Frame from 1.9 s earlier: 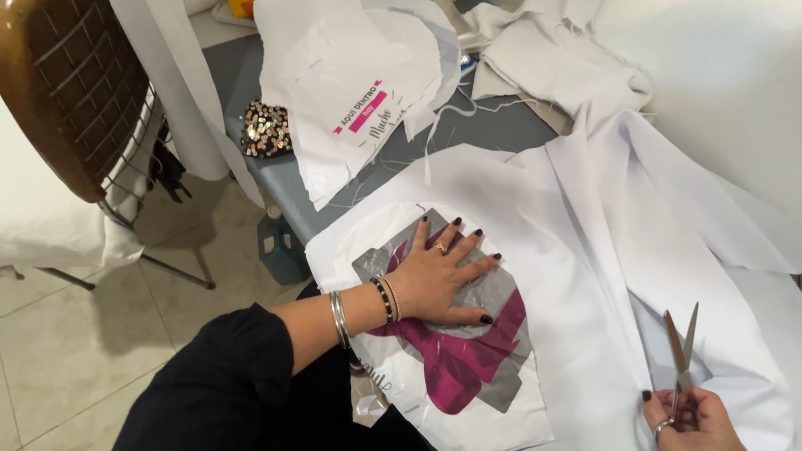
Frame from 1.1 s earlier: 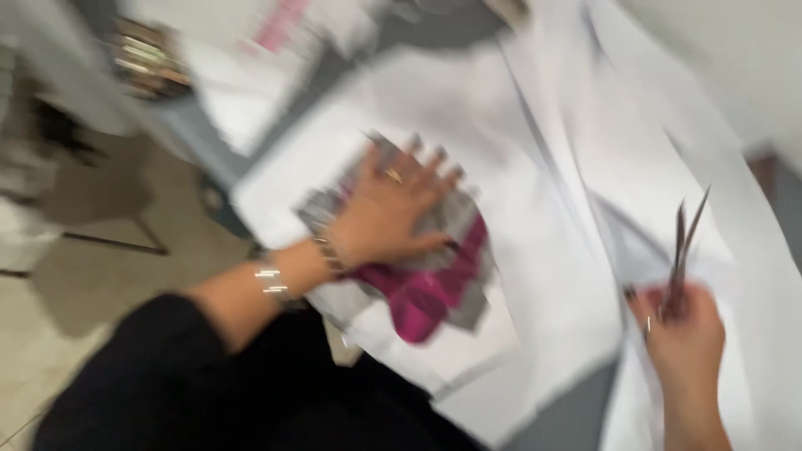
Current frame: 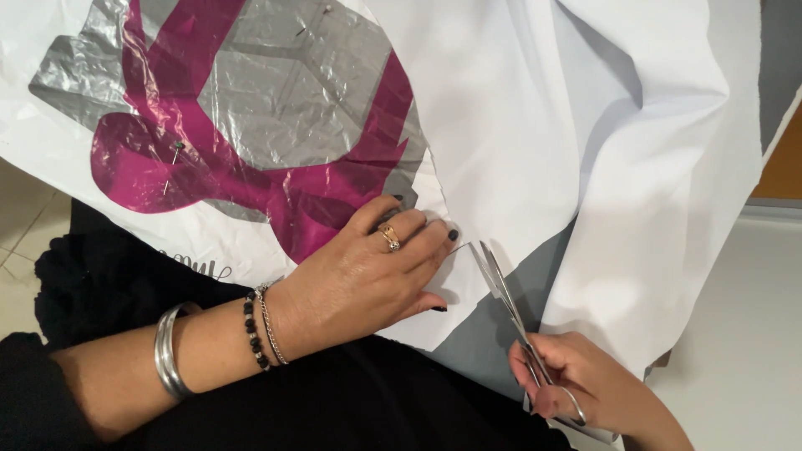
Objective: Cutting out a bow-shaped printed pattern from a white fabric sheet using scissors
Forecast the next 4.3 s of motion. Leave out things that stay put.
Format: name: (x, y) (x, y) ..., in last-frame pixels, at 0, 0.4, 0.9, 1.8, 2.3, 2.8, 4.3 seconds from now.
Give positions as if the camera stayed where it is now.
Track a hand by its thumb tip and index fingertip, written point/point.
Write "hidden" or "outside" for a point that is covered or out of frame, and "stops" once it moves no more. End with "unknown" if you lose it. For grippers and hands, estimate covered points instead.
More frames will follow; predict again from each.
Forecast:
metal scissors: (518, 324) (509, 315) (505, 304) (510, 305) (505, 293) (509, 293) (496, 275)
left hand: (448, 307)/(444, 243) (453, 307)/(449, 243) (455, 304)/(442, 237) (454, 303)/(443, 237) (455, 303)/(445, 235) (454, 304)/(443, 236) (420, 277)/(429, 175)
right hand: (536, 388)/(530, 392) (515, 384)/(520, 375) (504, 362)/(520, 360) (516, 360)/(525, 360) (516, 358)/(520, 347) (513, 349)/(527, 346) (511, 331)/(508, 329)

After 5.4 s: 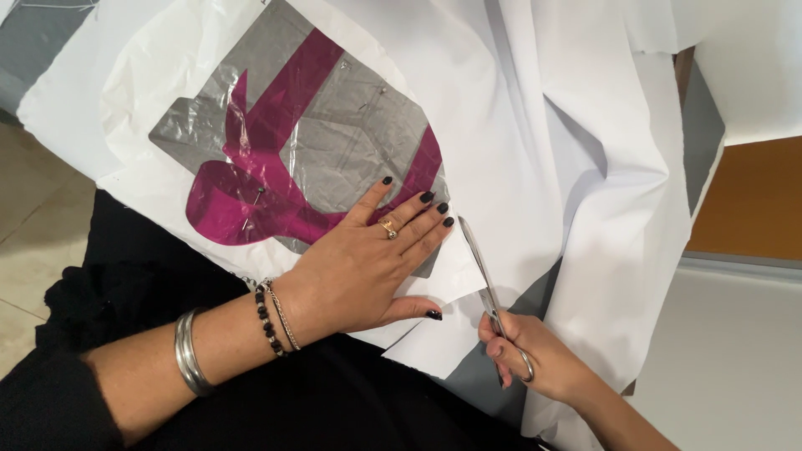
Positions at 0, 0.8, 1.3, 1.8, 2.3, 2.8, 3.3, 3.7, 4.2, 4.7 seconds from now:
metal scissors: (490, 297) (486, 278) (483, 265) (482, 263) (482, 257) (480, 245) (477, 243) (473, 225) (476, 228) (471, 205)
left hand: (440, 312)/(451, 224) (442, 312)/(451, 223) (443, 313)/(453, 221) (444, 313)/(452, 225) (423, 260)/(438, 177) stops
right hand: (494, 347)/(498, 348) (477, 319)/(494, 334) (475, 301)/(492, 323) (477, 300)/(487, 319) (480, 299)/(492, 316) (473, 284)/(490, 304) (471, 284)/(492, 307) (466, 258)/(490, 279) (470, 262)/(499, 276) (466, 242)/(487, 257)

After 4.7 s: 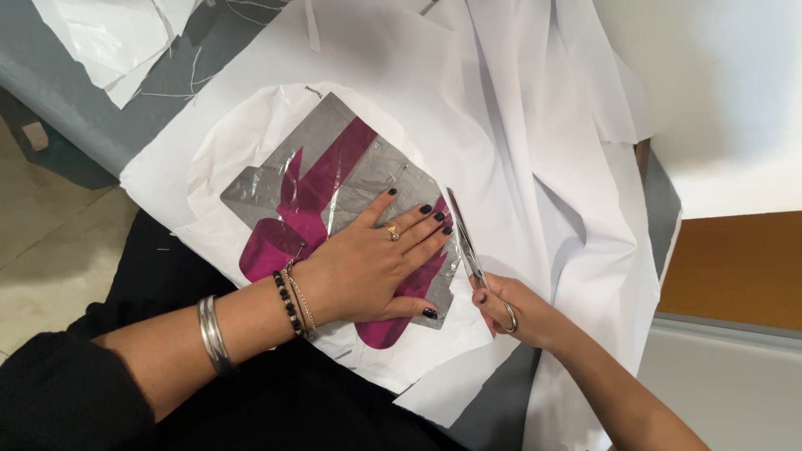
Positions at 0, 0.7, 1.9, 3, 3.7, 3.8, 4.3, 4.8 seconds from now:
metal scissors: (474, 261) (472, 255) (470, 231) (471, 214) (466, 200) (466, 200) (464, 195) (461, 187)
left hand: (433, 312)/(447, 234) (444, 292)/(445, 214) (419, 277)/(423, 200) (419, 276)/(427, 200) (419, 277)/(432, 207) (419, 277)/(430, 209) (398, 231)/(391, 157) (396, 234)/(391, 160)
right hand: (470, 293)/(486, 308) (473, 292)/(476, 305) (470, 262)/(476, 282) (472, 247)/(481, 260) (467, 234)/(478, 242) (468, 234)/(479, 241) (466, 230)/(476, 239) (465, 223)/(478, 231)

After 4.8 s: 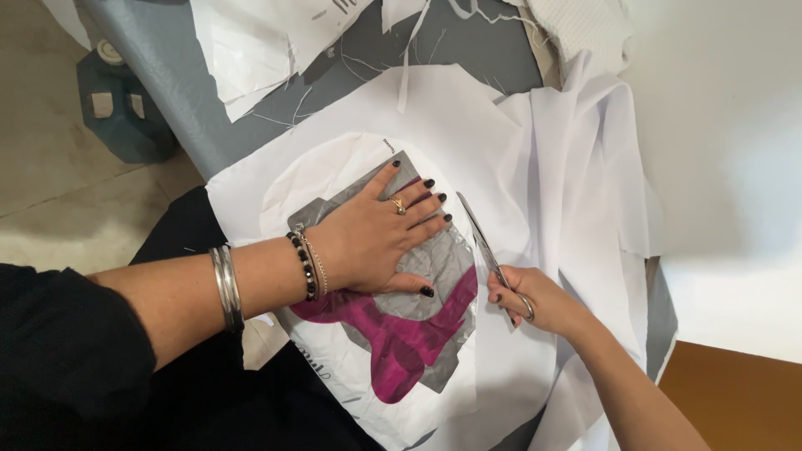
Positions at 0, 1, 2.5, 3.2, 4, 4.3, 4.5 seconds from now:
metal scissors: (489, 257) (489, 240) (480, 200) (477, 186) (456, 166) (453, 164) (443, 154)
right hand: (486, 292)/(495, 302) (485, 277)/(492, 280) (484, 244)/(497, 241) (485, 234)/(505, 225) (464, 214)/(481, 203) (459, 212)/(479, 201) (452, 201)/(475, 185)

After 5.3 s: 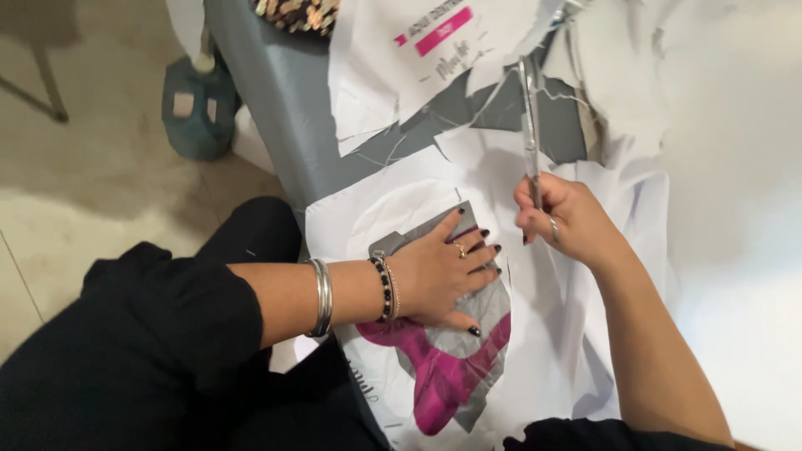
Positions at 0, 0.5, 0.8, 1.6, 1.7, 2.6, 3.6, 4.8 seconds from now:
metal scissors: (531, 157) (565, 329) (533, 308) (548, 336) (553, 336) (538, 372) outside outside
bow-printed pattern pinned to white fabric: (434, 319) (434, 319) (434, 325) (388, 344) (388, 350) (394, 268) (415, 300) (414, 309)
left hand: (477, 325)/(493, 268) (318, 308)/(308, 319) (346, 302)/(336, 306) (325, 265)/(326, 179) (336, 241)/(347, 156) (411, 374)/(440, 350) (452, 413)/(439, 424) (462, 447)/(452, 447)
right hand: (512, 222)/(523, 216) (519, 333)/(547, 327) (511, 327)/(532, 320) (505, 351)/(522, 345) (506, 351)/(523, 344) (534, 424)/(493, 409) outside outside

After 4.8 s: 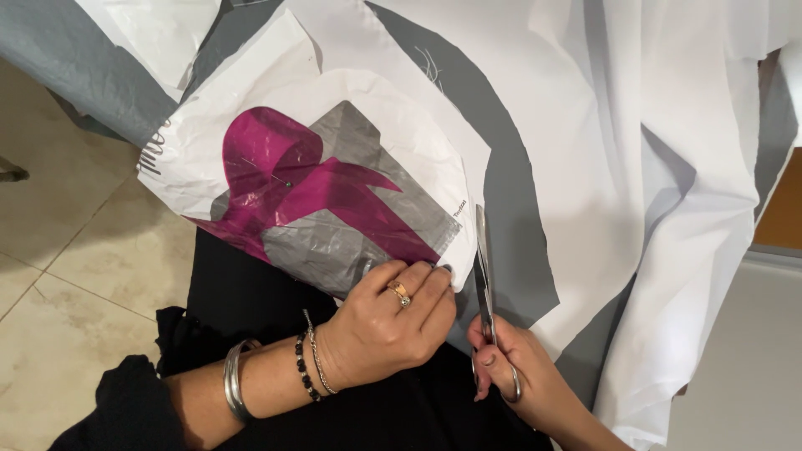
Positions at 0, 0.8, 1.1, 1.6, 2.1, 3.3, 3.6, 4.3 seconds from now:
metal scissors: (485, 304) (476, 301) (476, 295) (477, 303) (478, 314) (478, 297) (478, 296) (482, 280)
bow-printed pattern pinned to white fabric: (313, 182) (311, 182) (319, 196) stops
left hand: (446, 293)/(445, 293) (441, 291)/(428, 293) (442, 309)/(427, 311) (438, 314)/(423, 318) (445, 313)/(448, 287) (408, 251)/(440, 217) stops
right hand: (478, 344)/(477, 354) (467, 346)/(471, 354) (476, 342)/(471, 350) (467, 350)/(471, 357) (472, 365)/(476, 368) (465, 343)/(475, 357) (470, 340)/(474, 353) (473, 327)/(483, 338)

